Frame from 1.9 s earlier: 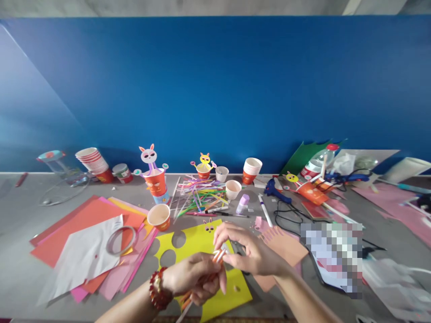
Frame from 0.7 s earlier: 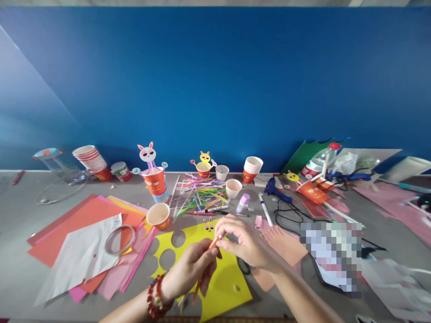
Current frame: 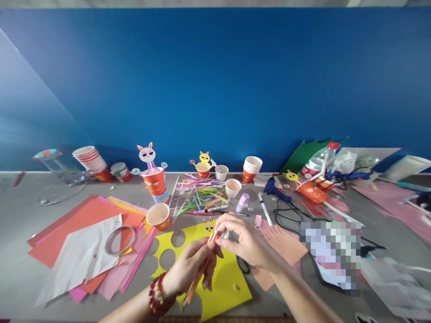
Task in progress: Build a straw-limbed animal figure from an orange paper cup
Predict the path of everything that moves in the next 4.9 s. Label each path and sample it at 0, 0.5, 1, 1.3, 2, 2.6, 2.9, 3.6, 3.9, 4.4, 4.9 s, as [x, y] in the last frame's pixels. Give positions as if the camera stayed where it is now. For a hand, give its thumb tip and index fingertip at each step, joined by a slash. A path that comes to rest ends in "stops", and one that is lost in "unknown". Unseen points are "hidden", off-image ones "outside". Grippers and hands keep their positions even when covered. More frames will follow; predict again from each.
bundle of orange and pink straws: [200, 269] [201, 267] [205, 277] [207, 278] [207, 279] [201, 273] [189, 255] [199, 250] [202, 248] [205, 244] [206, 241]
small roll of clear tape: [224, 235] [226, 242] [226, 247] [224, 248] [217, 251] [218, 235] hidden hidden hidden hidden hidden
left hand: [214, 241]/[220, 256] [214, 246]/[217, 264] [225, 267]/[220, 289] [226, 277]/[218, 299] [227, 281]/[216, 304] [214, 269]/[212, 296] [200, 248]/[200, 268] [208, 242]/[208, 265] [209, 241]/[211, 262] [210, 241]/[212, 257] [212, 241]/[210, 256]
right hand: [217, 239]/[217, 240] [229, 233]/[223, 240] [225, 248]/[226, 247] [220, 255]/[223, 251] [215, 257]/[217, 252] [221, 217]/[213, 229] unknown

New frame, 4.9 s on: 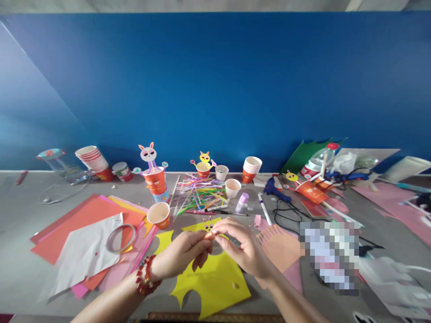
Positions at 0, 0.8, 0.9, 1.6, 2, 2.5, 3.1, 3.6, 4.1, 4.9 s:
bundle of orange and pink straws: [205, 239] [192, 254] [192, 256] [196, 269] [197, 270] [197, 271] [199, 250] [200, 235] [202, 236] [199, 250]
small roll of clear tape: hidden [217, 234] [218, 229] [211, 233] [211, 236] [209, 236] [203, 233] [210, 246] [216, 244] [215, 246]
left hand: [211, 238]/[210, 254] [208, 243]/[204, 263] [210, 245]/[205, 266] [220, 262]/[211, 285] [221, 266]/[213, 288] [222, 262]/[213, 287] [212, 240]/[212, 254] [203, 226]/[204, 243] [205, 231]/[204, 253] [202, 233]/[204, 257]
right hand: [218, 236]/[212, 235] [217, 238]/[210, 231] [218, 228]/[209, 223] [215, 225]/[199, 228] [215, 227]/[199, 232] [209, 237]/[199, 241] [218, 254]/[198, 250] [216, 263]/[217, 234] [217, 253]/[209, 242] [218, 254]/[214, 250]

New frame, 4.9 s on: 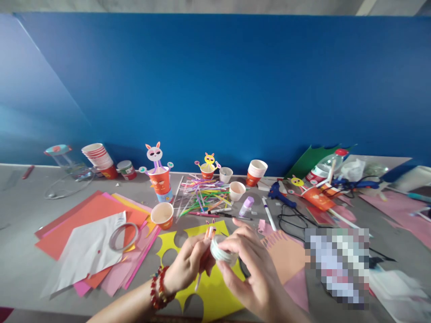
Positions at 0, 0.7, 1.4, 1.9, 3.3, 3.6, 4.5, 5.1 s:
bundle of orange and pink straws: [204, 254] [205, 254] [207, 250] [204, 253] [204, 261] [202, 263] [199, 256] [206, 261]
small roll of clear tape: [223, 251] [227, 251] [228, 247] [225, 246] [225, 233] [223, 230] [218, 223] [221, 221]
black-handled scissors: [248, 266] [248, 266] [248, 266] [248, 266] [247, 258] [246, 258] [261, 264] [228, 272]
left hand: [207, 237]/[209, 261] [207, 238]/[214, 267] [214, 240]/[217, 255] [212, 235]/[211, 239] [216, 238]/[213, 242] [213, 232]/[208, 236] [209, 227]/[205, 230] [211, 230]/[209, 232]
right hand: [225, 259]/[222, 256] [229, 258]/[226, 254] [229, 256]/[225, 254] [230, 250]/[227, 249] [253, 257]/[254, 258] [249, 257]/[254, 259] [257, 270]/[257, 269] [231, 284]/[230, 287]

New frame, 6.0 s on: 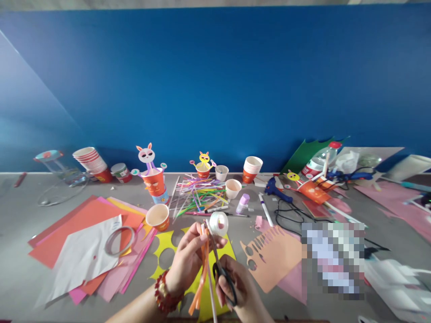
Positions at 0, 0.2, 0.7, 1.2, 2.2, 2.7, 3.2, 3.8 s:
bundle of orange and pink straws: [204, 269] [203, 269] [201, 275] [200, 286] [205, 277] [207, 285] [211, 282] [220, 281]
small roll of clear tape: [218, 223] [218, 223] [220, 224] [231, 241] [230, 236] [228, 233] [228, 233] [232, 238]
black-handled scissors: [220, 266] [230, 262] [249, 253] [252, 260] stops
left hand: [207, 234]/[207, 235] [206, 234]/[206, 235] [208, 245]/[208, 242] [219, 262]/[216, 261] [212, 270]/[218, 272] [216, 272]/[217, 275] [215, 273]/[221, 274] [219, 273]/[230, 274]
right hand: [221, 277]/[220, 281] [227, 273]/[228, 274] [249, 254]/[255, 256] [252, 252]/[234, 229] [238, 249]/[231, 242] [235, 251]/[225, 239] [235, 247]/[224, 230] [237, 248]/[236, 232]

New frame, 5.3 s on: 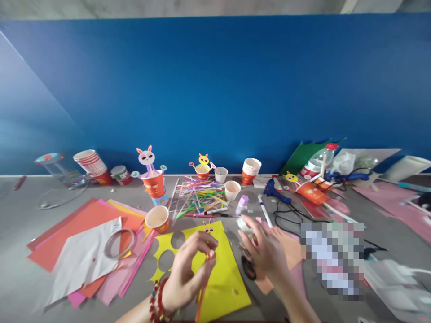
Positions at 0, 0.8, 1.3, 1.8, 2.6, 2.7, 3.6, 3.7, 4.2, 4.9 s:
bundle of orange and pink straws: [204, 285] [217, 270] [222, 263] [220, 266] [216, 267] [215, 262] [207, 242] [208, 239] [208, 233] [208, 237]
left hand: [212, 258]/[214, 260] [217, 247]/[218, 245] [210, 246]/[210, 240] [208, 243]/[208, 250] [210, 232]/[208, 240] [209, 229]/[207, 236] [205, 227]/[207, 231] [208, 231]/[209, 234] [209, 229]/[211, 229] [211, 236]/[214, 237]
right hand: [244, 232]/[240, 221] [221, 255]/[211, 262] [217, 253]/[218, 260] [212, 258]/[218, 265] [208, 249]/[212, 252] [207, 248]/[208, 250] [205, 248]/[207, 253] [206, 245]/[208, 252] [215, 234]/[213, 242] [218, 242]/[220, 252]

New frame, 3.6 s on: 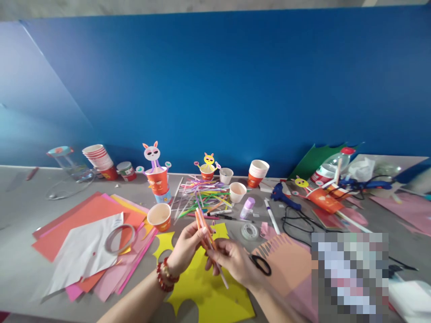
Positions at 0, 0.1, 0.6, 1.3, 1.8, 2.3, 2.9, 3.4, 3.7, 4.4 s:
bundle of orange and pink straws: [209, 244] [211, 240] [211, 234] [211, 238] [212, 240] [210, 237] [213, 241] [222, 244] [220, 248] [237, 230]
left hand: [208, 227]/[210, 232] [212, 232]/[212, 235] [212, 230]/[214, 231] [214, 238]/[218, 239] [214, 239]/[217, 236] [212, 237]/[212, 232] [216, 249]/[221, 249] [225, 254]/[230, 258] [234, 263]/[232, 266] [168, 227]/[165, 205]
right hand: [207, 250]/[209, 256] [208, 247]/[210, 254] [219, 236]/[216, 244] [221, 245]/[223, 255] [221, 243]/[225, 254] [221, 242]/[223, 253] [224, 238]/[223, 240] [222, 235]/[223, 241] [219, 242]/[218, 243] [242, 228]/[242, 226]

